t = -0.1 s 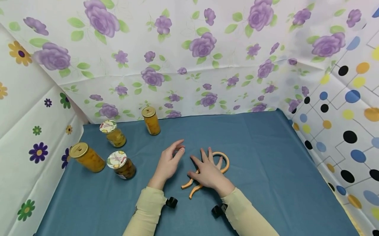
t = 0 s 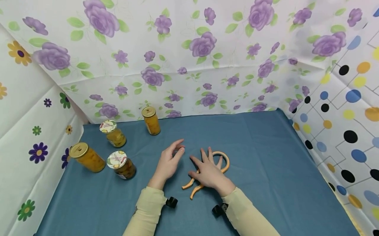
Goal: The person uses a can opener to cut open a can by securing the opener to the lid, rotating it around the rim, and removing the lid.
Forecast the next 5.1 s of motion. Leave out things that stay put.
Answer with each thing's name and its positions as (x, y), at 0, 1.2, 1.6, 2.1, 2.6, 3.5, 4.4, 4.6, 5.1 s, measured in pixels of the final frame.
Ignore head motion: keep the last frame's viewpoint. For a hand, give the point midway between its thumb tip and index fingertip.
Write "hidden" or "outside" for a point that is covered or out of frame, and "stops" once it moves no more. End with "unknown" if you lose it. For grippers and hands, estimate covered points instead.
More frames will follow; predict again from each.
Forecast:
orange jar opener: (207, 172) (222, 168) (223, 162) (223, 162) (223, 161) (225, 129) (230, 127) (229, 127) (226, 129)
small gold metal lid: (149, 112) (149, 112) (149, 112) (149, 112) (149, 112) (149, 112) (148, 112) (148, 112) (156, 118)
left hand: (182, 143) (178, 139) (175, 139) (171, 138) (169, 138) (155, 130) (153, 119) (154, 119) (162, 123)
right hand: (187, 162) (217, 165) (226, 165) (228, 168) (231, 171) (230, 142) (234, 136) stops

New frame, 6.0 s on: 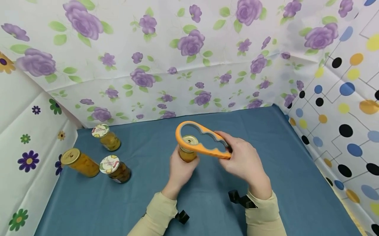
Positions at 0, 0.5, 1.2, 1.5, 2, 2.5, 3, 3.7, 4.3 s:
orange jar opener: (203, 140) (197, 146) (203, 151) (201, 151) (202, 152) (202, 151) (201, 152) (201, 153) (203, 158)
slim glass jar of yellow fruit: (188, 151) (196, 156) (202, 162) (200, 162) (201, 162) (201, 162) (200, 163) (200, 164) (202, 169)
small gold metal lid: (189, 142) (199, 147) (206, 152) (204, 152) (205, 152) (205, 152) (204, 153) (205, 154) (206, 159)
left hand: (193, 150) (200, 155) (208, 158) (206, 158) (207, 161) (208, 159) (206, 159) (205, 161) (208, 171)
right hand: (216, 144) (209, 148) (211, 153) (209, 152) (208, 155) (208, 156) (208, 156) (209, 157) (211, 159)

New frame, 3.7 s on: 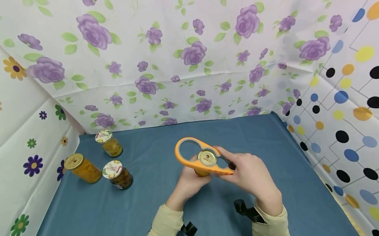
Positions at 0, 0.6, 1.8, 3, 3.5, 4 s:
orange jar opener: (204, 157) (205, 162) (205, 162) (204, 161) (211, 155) (229, 147)
slim glass jar of yellow fruit: (203, 168) (205, 172) (203, 173) (202, 174) (203, 171) (208, 148)
small gold metal lid: (207, 158) (208, 163) (207, 163) (206, 162) (214, 156) (232, 149)
left hand: (207, 165) (210, 175) (210, 173) (209, 174) (210, 170) (213, 151)
right hand: (211, 161) (213, 163) (212, 163) (213, 162) (220, 158) (237, 152)

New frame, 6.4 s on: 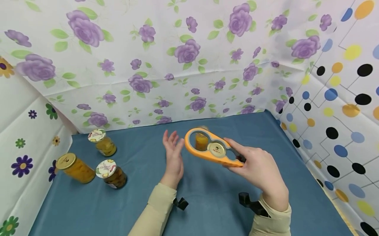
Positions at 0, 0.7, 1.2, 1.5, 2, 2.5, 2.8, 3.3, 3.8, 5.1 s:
orange jar opener: (214, 148) (199, 155) (197, 159) (197, 162) (197, 163) (198, 163) (207, 157) (225, 144) (231, 142) (226, 144)
small gold metal lid: (217, 149) (201, 155) (200, 159) (199, 162) (199, 163) (198, 162) (197, 156) (202, 157) (205, 159) (204, 160)
left hand: (175, 135) (194, 148) (196, 152) (197, 155) (197, 156) (197, 156) (196, 150) (202, 155) (206, 157) (204, 162)
right hand: (221, 153) (209, 156) (208, 159) (207, 161) (206, 162) (209, 160) (218, 155) (235, 148) (240, 146) (236, 148)

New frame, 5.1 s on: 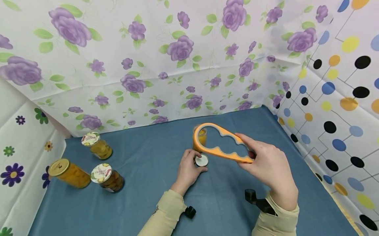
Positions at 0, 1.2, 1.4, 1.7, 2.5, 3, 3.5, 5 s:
orange jar opener: (223, 144) (222, 145) (222, 145) (221, 145) (217, 147) (215, 149) (213, 151) (210, 156)
left hand: (201, 162) (201, 162) (201, 160) (198, 153) (155, 146) (104, 148) (104, 156) (118, 168)
right hand: (233, 147) (232, 148) (232, 148) (231, 149) (228, 150) (225, 151) (223, 153) (218, 156)

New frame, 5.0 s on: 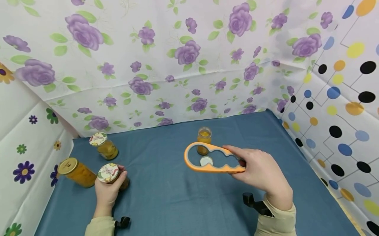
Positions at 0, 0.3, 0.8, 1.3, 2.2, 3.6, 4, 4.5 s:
orange jar opener: (215, 158) (215, 158) (213, 160) (206, 159) (186, 161) (190, 164) (189, 162) (185, 158)
dark jar with patterned white lid: (113, 178) (113, 178) (113, 178) (135, 171) (185, 163) (193, 169) (193, 168) (188, 164)
left hand: (124, 168) (123, 168) (123, 167) (144, 161) (195, 155) (203, 167) (201, 167) (199, 163)
right hand: (223, 158) (223, 158) (221, 159) (215, 159) (198, 156) (199, 152) (195, 153) (193, 151)

